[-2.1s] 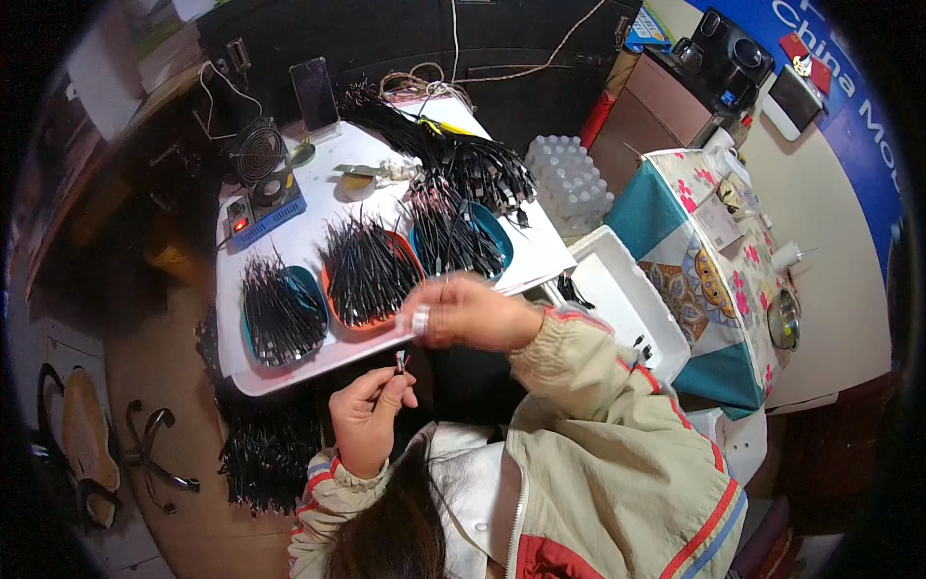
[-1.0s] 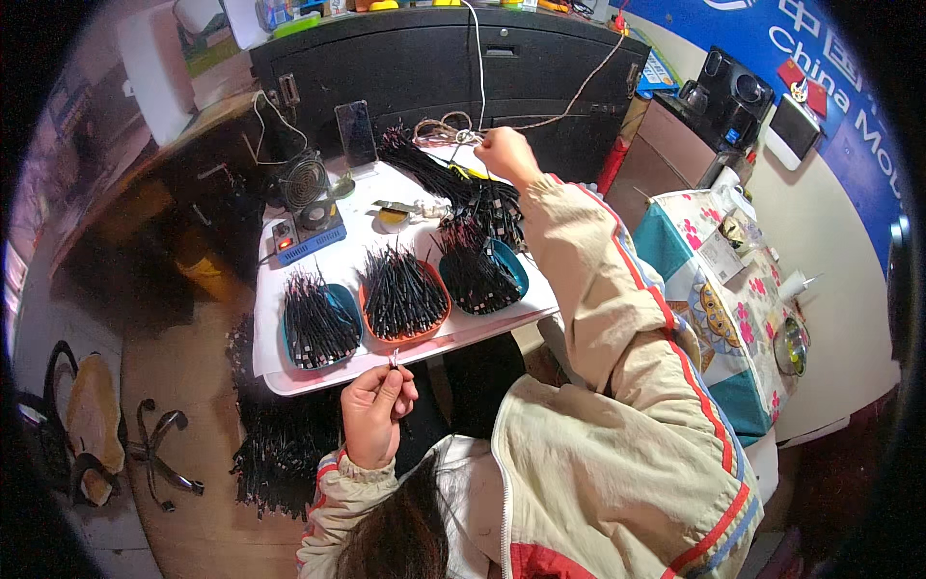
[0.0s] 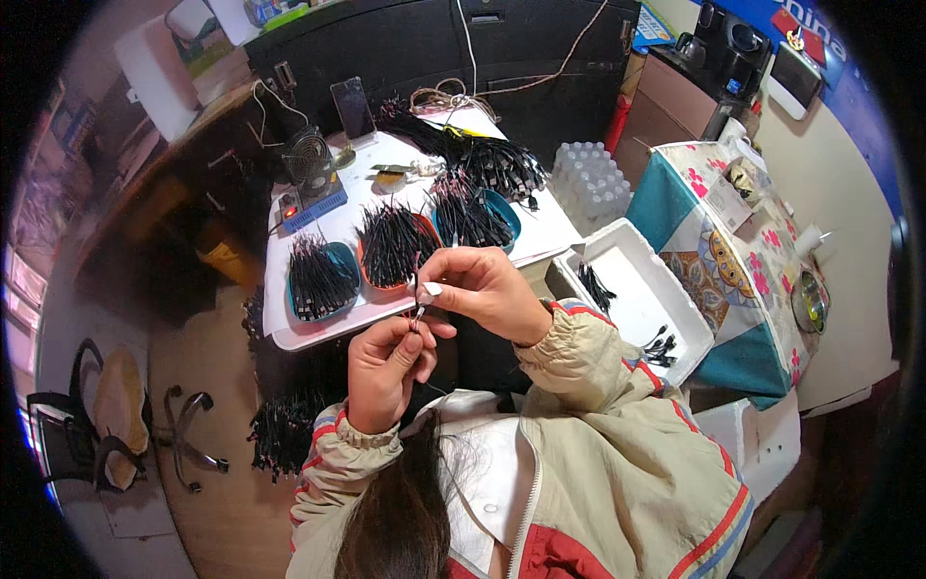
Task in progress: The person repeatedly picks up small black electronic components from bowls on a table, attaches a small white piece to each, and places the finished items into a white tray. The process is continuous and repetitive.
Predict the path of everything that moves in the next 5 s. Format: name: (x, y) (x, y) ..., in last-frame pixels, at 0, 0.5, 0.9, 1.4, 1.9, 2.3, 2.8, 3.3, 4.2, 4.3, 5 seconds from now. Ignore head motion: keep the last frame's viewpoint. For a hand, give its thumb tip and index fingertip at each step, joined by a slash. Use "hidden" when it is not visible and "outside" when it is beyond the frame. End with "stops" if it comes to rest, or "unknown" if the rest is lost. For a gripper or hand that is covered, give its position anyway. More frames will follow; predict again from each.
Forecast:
bundle of black cables with stripped ends: (415, 327) (409, 309) (420, 309) (428, 314) (432, 316) (440, 326) (448, 334) (449, 335) (444, 330) stops
left hand: (414, 334)/(429, 338) (411, 313)/(421, 299) (418, 313)/(430, 299) (423, 321)/(436, 310) (426, 323)/(443, 319) (435, 331)/(448, 333) (445, 344)/(457, 343) (445, 341)/(459, 338) (440, 336)/(453, 339) stops
right hand: (428, 293)/(422, 291) (437, 307)/(433, 299) (442, 309)/(440, 301) (447, 299)/(438, 297) (446, 308)/(448, 304) (451, 309)/(442, 305) (451, 317)/(444, 325) (455, 319)/(439, 320) (452, 308)/(445, 306) (450, 315)/(443, 314) (449, 320)/(440, 323)

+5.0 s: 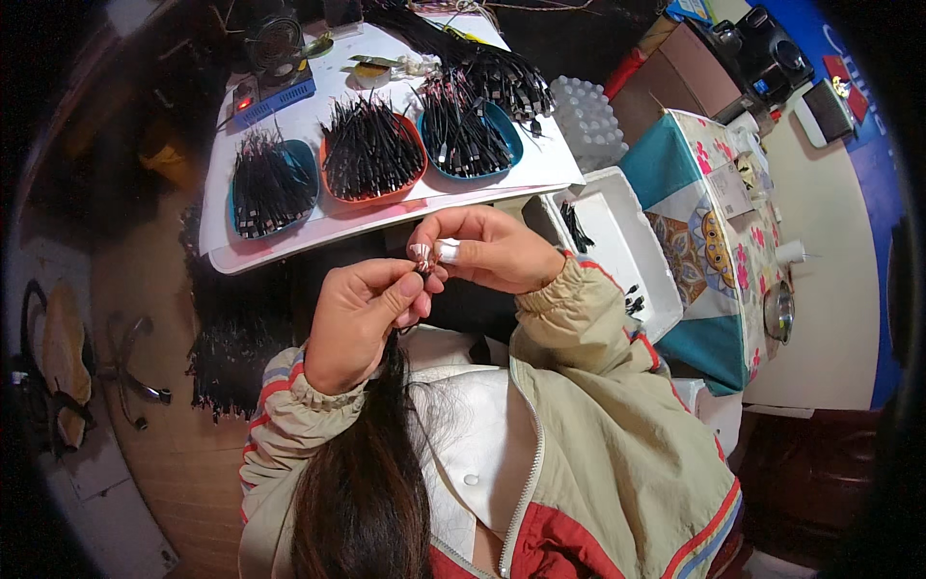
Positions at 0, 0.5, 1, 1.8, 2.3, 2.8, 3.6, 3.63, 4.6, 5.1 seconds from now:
bundle of black cables with stripped ends: (422, 271) (430, 277) (430, 276) (429, 289) (432, 281) (424, 283) (435, 301) (435, 301) (420, 327) (438, 322)
left hand: (417, 278)/(435, 281) (426, 283)/(442, 291) (426, 286)/(440, 287) (422, 301)/(431, 306) (423, 298)/(423, 277) (418, 296)/(422, 288) (425, 313)/(427, 302) (426, 314)/(428, 302) (414, 332)/(420, 323) (420, 331)/(425, 317)
right hand: (440, 257)/(425, 258) (438, 265)/(425, 261) (445, 234)/(424, 236) (476, 292)/(458, 251) (457, 280)/(461, 267) (458, 287)/(453, 266) (464, 306)/(453, 288) (464, 307)/(452, 291) (473, 296)/(467, 270) (451, 316)/(445, 317)

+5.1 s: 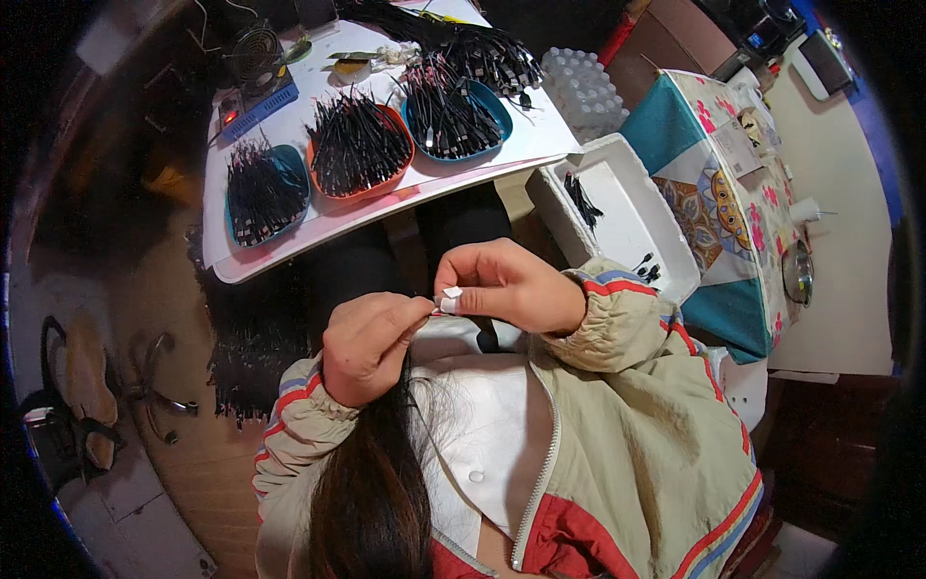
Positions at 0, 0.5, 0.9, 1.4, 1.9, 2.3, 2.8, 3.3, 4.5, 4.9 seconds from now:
bundle of black cables with stripped ends: (434, 310) (413, 312) (410, 324) (426, 334) (420, 310) (341, 187) (326, 74) (323, 79) (242, 98) (245, 97)
left hand: (418, 321)/(422, 305) (410, 316)/(414, 308) (401, 329)/(412, 319) (413, 337)/(426, 324) (409, 317)/(418, 301) (335, 190)/(340, 170) (326, 77)/(328, 71) (321, 79)/(326, 75) (239, 94)/(236, 95) (243, 99)/(241, 94)
right hand: (446, 303)/(441, 304) (443, 303)/(435, 289) (443, 312)/(434, 299) (433, 336)/(442, 313) (436, 311)/(433, 294) (431, 230)/(423, 201) (406, 321)/(382, 303) (406, 334)/(374, 314) (405, 315)/(393, 311) (405, 317)/(395, 311)

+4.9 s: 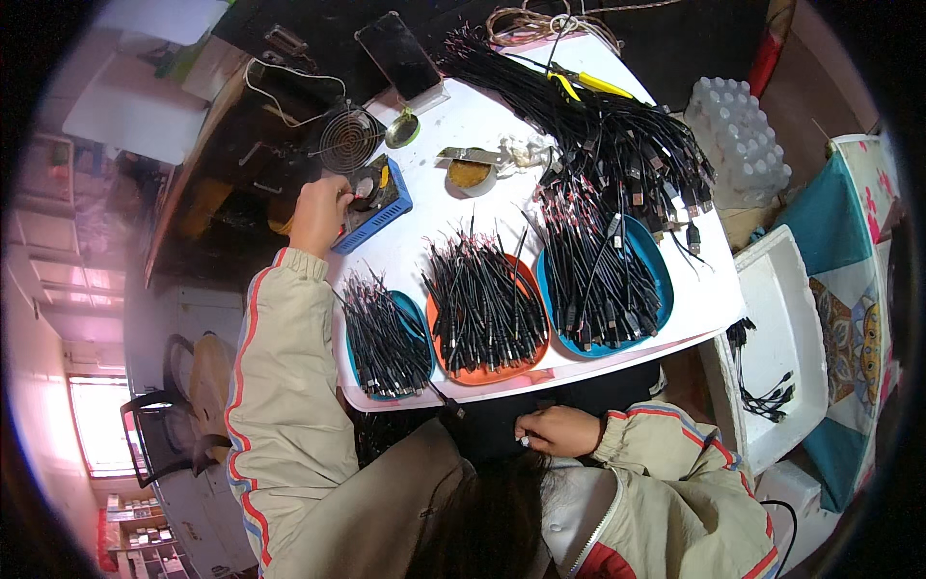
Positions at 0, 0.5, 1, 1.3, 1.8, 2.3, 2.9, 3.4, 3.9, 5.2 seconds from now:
bundle of black cables with stripped ends: (352, 195) (352, 197) (534, 503) hidden (734, 307) hidden hidden hidden hidden hidden
second bundle of black cables with stripped ends: hidden hidden hidden hidden hidden hidden (338, 342) (435, 499) (466, 500) (488, 544)
left hand: (349, 198)/(346, 192) (349, 196)/(346, 192) (544, 552)/(545, 512) (564, 510)/(563, 429) (373, 347)/(367, 344) (405, 309)/(397, 311) (337, 346)/(343, 341) (406, 505)/(422, 502) (455, 524)/(464, 506) (468, 536)/(490, 536)
right hand: (530, 442)/(522, 434) (530, 440)/(522, 433) (517, 511)/(518, 455) (837, 449)/(824, 431) (738, 319)/(748, 332) (547, 305)/(565, 298) (504, 322)/(519, 316) (475, 515)/(477, 507) (498, 518)/(498, 510) (503, 540)/(495, 530)

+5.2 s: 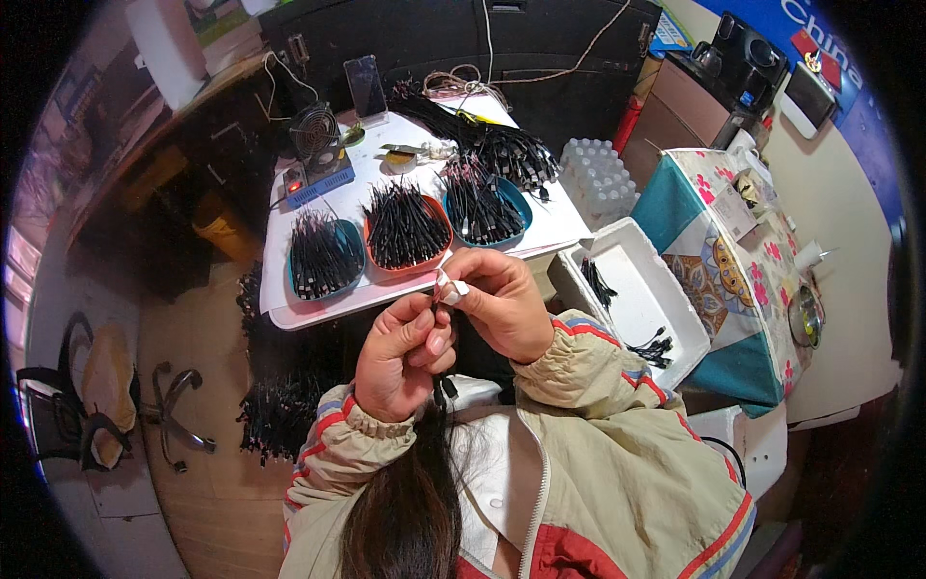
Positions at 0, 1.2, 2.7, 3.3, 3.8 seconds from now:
second bundle of black cables with stripped ends: (437, 316) (417, 285) (444, 291) (448, 304) (423, 278)
left hand: (418, 312)/(437, 306) (417, 288)/(424, 283) (433, 294)/(448, 280) (435, 304)/(448, 303) (420, 279)/(432, 284)
right hand: (451, 289)/(444, 284) (489, 194)/(485, 192) (456, 285)/(453, 271) (461, 295)/(454, 283) (462, 142)/(474, 141)

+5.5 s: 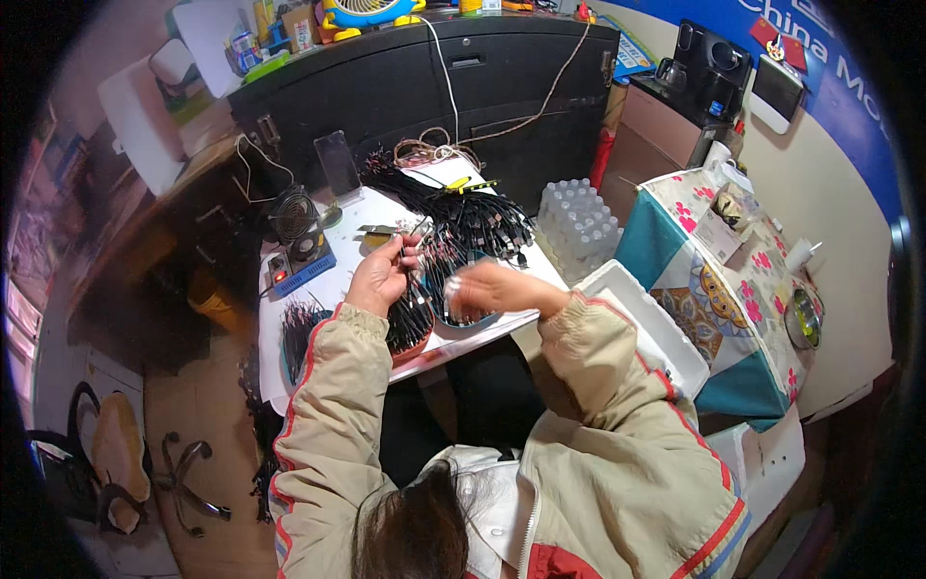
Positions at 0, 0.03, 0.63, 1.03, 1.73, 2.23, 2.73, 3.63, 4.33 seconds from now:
second bundle of black cables with stripped ends: (404, 258) (403, 256) (377, 263) (349, 303) (323, 372) (354, 375) (405, 377) (435, 417) (440, 410)
yellow-handled wire cutters: (463, 185) (463, 185) (452, 160) (442, 183) (448, 195) stops
left hand: (397, 235)/(407, 236) (396, 235)/(407, 236) (365, 227)/(378, 229) (339, 264)/(356, 271) (285, 331)/(302, 327) (349, 372)/(362, 368) (403, 377)/(417, 367) (428, 420)/(441, 414) (436, 417)/(445, 405)
right hand: (454, 301)/(463, 304) (460, 266)/(467, 268) (472, 166)/(473, 163) (446, 183)/(450, 182) (429, 379)/(427, 374) (423, 409)/(416, 394) (433, 368)/(430, 357) (450, 407)/(442, 398) (448, 396)/(422, 384)

